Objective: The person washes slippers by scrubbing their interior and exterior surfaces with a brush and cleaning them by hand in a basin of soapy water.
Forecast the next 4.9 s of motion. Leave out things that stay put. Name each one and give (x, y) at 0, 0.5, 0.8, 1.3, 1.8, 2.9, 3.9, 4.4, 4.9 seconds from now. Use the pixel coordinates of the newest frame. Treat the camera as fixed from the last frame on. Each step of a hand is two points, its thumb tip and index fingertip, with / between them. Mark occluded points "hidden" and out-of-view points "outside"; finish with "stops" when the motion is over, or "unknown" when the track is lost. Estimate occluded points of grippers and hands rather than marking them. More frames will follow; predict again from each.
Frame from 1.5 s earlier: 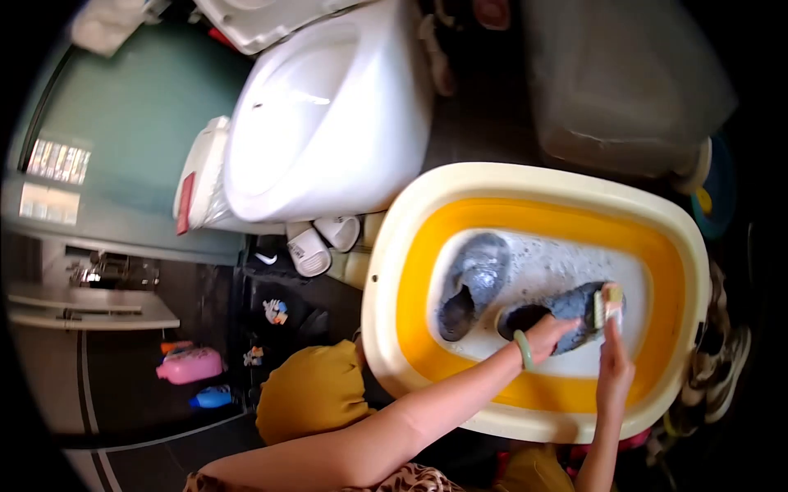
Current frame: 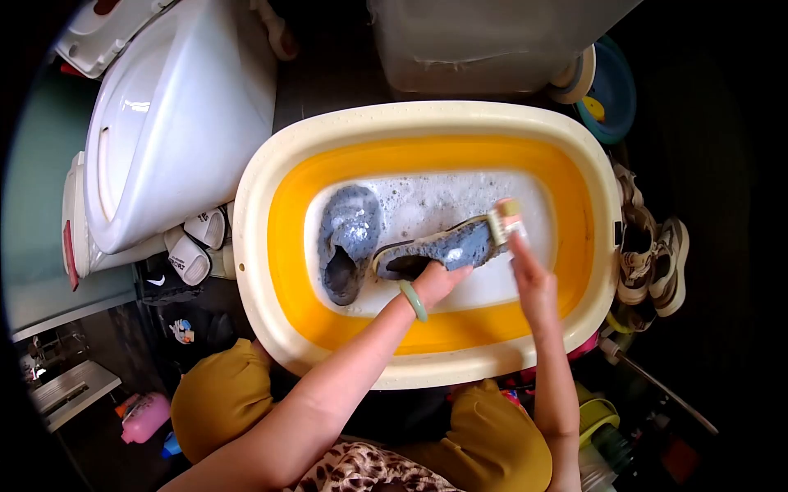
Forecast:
blue-gray fuzzy slipper: (443, 248) (441, 244) (454, 243) (454, 245) (468, 254) (436, 306) (438, 360) (448, 330) (441, 286)
scrub brush with handle: (506, 225) (480, 240) (488, 241) (468, 256) (529, 228) (536, 315) (510, 304) (474, 318) (431, 341)
left hand: (460, 249)/(464, 233) (461, 248)/(461, 235) (453, 244)/(454, 244) (468, 258)/(468, 251) (483, 255)/(485, 236) (478, 308)/(480, 275) (421, 311)/(475, 296) (398, 258)/(475, 259) (374, 237)/(445, 237)
right hand: (503, 247)/(504, 219) (483, 274)/(479, 246) (490, 270)/(482, 243) (475, 283)/(463, 257) (517, 253)/(516, 224) (530, 340)/(542, 308) (507, 321)/(515, 291) (480, 340)/(477, 313) (444, 356)/(429, 341)

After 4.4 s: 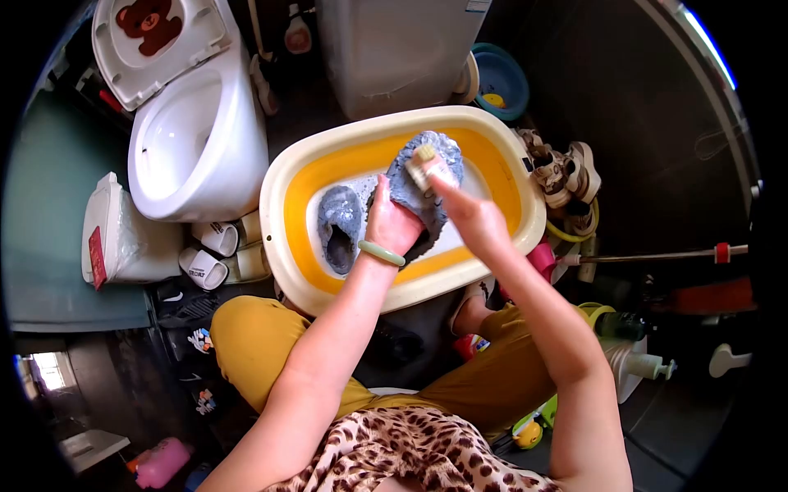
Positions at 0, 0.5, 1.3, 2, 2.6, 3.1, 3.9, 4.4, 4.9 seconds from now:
blue-gray fuzzy slipper: (419, 194) (405, 182) (391, 179) (413, 170) (410, 189) (408, 195) (389, 184) (400, 189) (392, 150)
scrub brush with handle: (427, 170) (410, 201) (417, 190) (412, 167) (414, 132) (421, 135) (391, 210) (408, 149) (419, 116)
left hand: (374, 151)/(414, 141) (358, 158)/(398, 152) (360, 150)/(388, 143) (372, 138)/(392, 129) (362, 144)/(390, 131) (359, 147)/(391, 139) (340, 149)/(371, 145) (369, 141)/(403, 140) (417, 145)/(411, 159)
right hand: (439, 188)/(426, 163) (425, 218)/(408, 194) (431, 212)/(418, 185) (423, 194)/(417, 161) (423, 151)/(417, 124) (430, 155)/(421, 127) (416, 226)/(393, 201) (406, 173)/(422, 139) (413, 143)/(430, 133)

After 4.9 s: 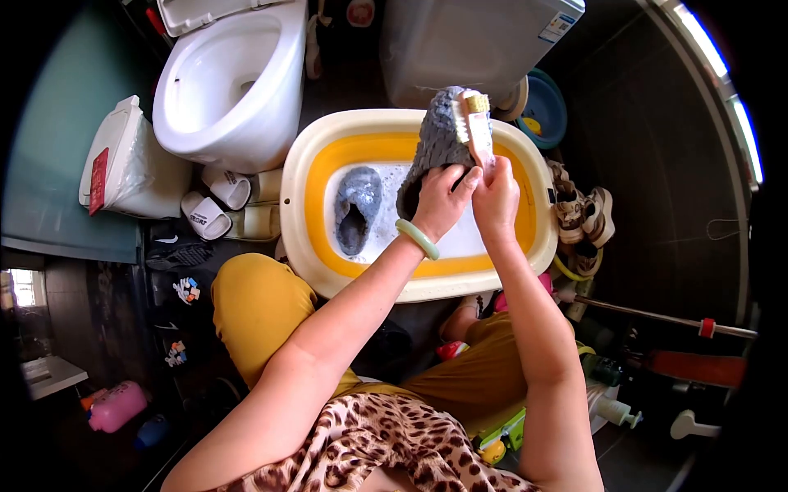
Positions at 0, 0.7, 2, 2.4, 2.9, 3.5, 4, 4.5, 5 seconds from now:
blue-gray fuzzy slipper: (440, 150) (442, 185) (441, 194) (444, 197) (449, 201) (433, 209) (402, 199) (402, 196) (407, 202)
scrub brush with handle: (474, 125) (476, 148) (483, 158) (472, 167) (463, 165) (453, 175) (452, 189) (434, 191) (397, 214)
left hand: (467, 154)/(455, 164) (410, 132)/(436, 127) (405, 138)/(438, 135) (409, 145)/(442, 142) (412, 144)/(446, 143) (403, 147)/(441, 157) (435, 186)/(437, 166) (428, 195)/(432, 180) (416, 208)/(416, 206)
right hand: (461, 150)/(479, 144) (473, 165)/(486, 136) (482, 174)/(481, 150) (475, 182)/(473, 162) (467, 182)/(462, 159) (463, 193)/(461, 170) (462, 205)/(459, 181) (451, 210)/(445, 185) (418, 230)/(406, 207)

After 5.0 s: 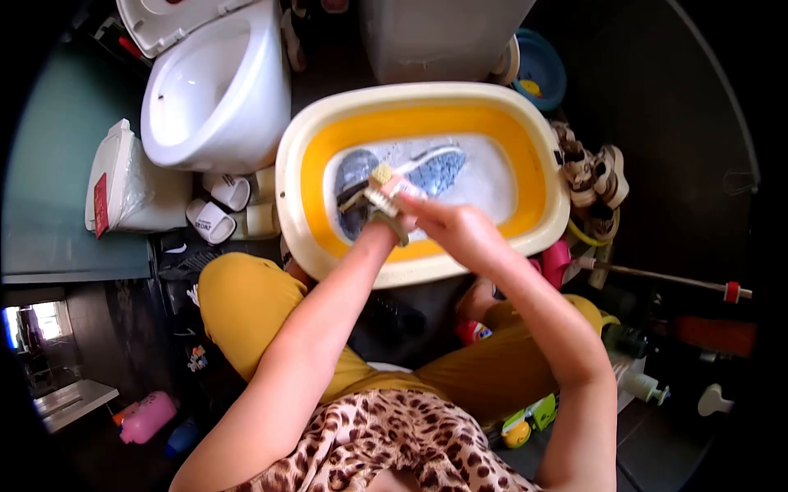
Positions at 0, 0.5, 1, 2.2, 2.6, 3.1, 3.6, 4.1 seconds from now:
blue-gray fuzzy slipper: (406, 178) (411, 181) (412, 181) (434, 170) (420, 162) (419, 148) (436, 140) (449, 164)
scrub brush with handle: (388, 191) (417, 173) (403, 183) (469, 119) (435, 165) (436, 142) (454, 106) (461, 90)
left hand: (416, 183)/(416, 182) (432, 177)/(436, 164) (430, 183)/(433, 172) (412, 135)/(427, 130) (390, 119)/(415, 118) (382, 101)/(417, 94) (447, 116)/(444, 95) (349, 127)/(370, 126)
right hand: (411, 205)/(396, 182) (441, 184)/(429, 160) (431, 194)/(418, 175) (477, 131)/(477, 111) (450, 178)/(446, 151) (441, 171)/(456, 130) (442, 128)/(464, 123) (457, 114)/(467, 116)

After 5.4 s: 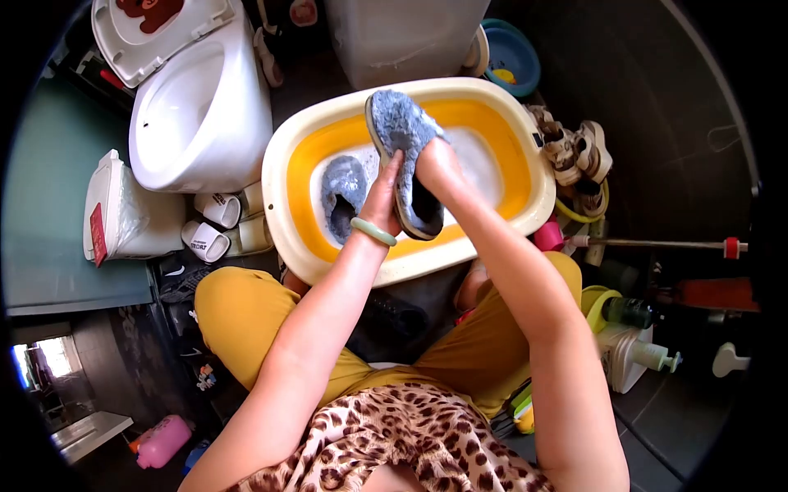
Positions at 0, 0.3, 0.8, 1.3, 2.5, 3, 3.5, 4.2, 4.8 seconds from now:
blue-gray fuzzy slipper: (405, 160) (386, 154) (408, 144) (407, 160) (388, 164) (393, 167) (394, 161) (415, 149) (390, 158)
left hand: (385, 130)/(407, 128) (343, 132)/(378, 132) (363, 129)/(396, 123) (366, 134)/(393, 134) (355, 134)/(379, 133) (364, 138)/(389, 135) (361, 135)/(387, 132) (377, 130)/(391, 125) (355, 134)/(381, 133)
right hand: (399, 117)/(400, 114) (401, 177)/(395, 158) (393, 142)/(387, 135) (402, 145)/(399, 140) (394, 151)/(394, 148) (382, 135)/(384, 132) (385, 146)/(383, 134) (388, 134)/(389, 118) (386, 146)/(382, 136)

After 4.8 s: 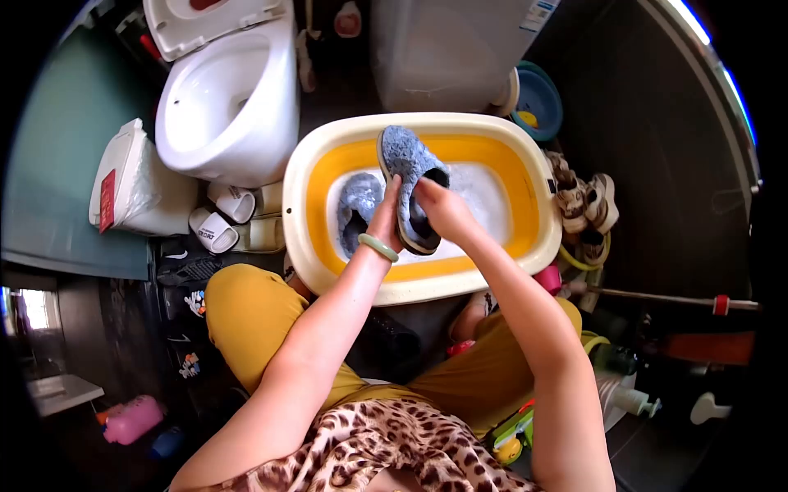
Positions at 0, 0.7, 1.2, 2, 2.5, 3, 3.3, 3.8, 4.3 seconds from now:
blue-gray fuzzy slipper: (412, 186) (396, 188) (400, 186) (416, 197) (409, 195) (415, 198) (397, 192) (411, 189) (409, 191)
scrub brush with handle: hidden (408, 211) (414, 228) (424, 199) (422, 196) (428, 198) (403, 221) (415, 198) (412, 205)
left hand: (384, 158)/(408, 160) (367, 156)/(396, 155) (369, 150)/(397, 152) (387, 161)/(414, 164) (381, 158)/(405, 161) (387, 162)/(415, 165) (367, 156)/(397, 158) (382, 154)/(410, 157) (378, 156)/(408, 160)
right hand: (411, 174)/(408, 164) (425, 216)/(405, 198) (436, 234)/(415, 215) (430, 198)/(420, 178) (430, 197)/(418, 180) (437, 192)/(426, 178) (415, 227)/(402, 209) (418, 202)/(411, 183) (422, 216)/(410, 198)

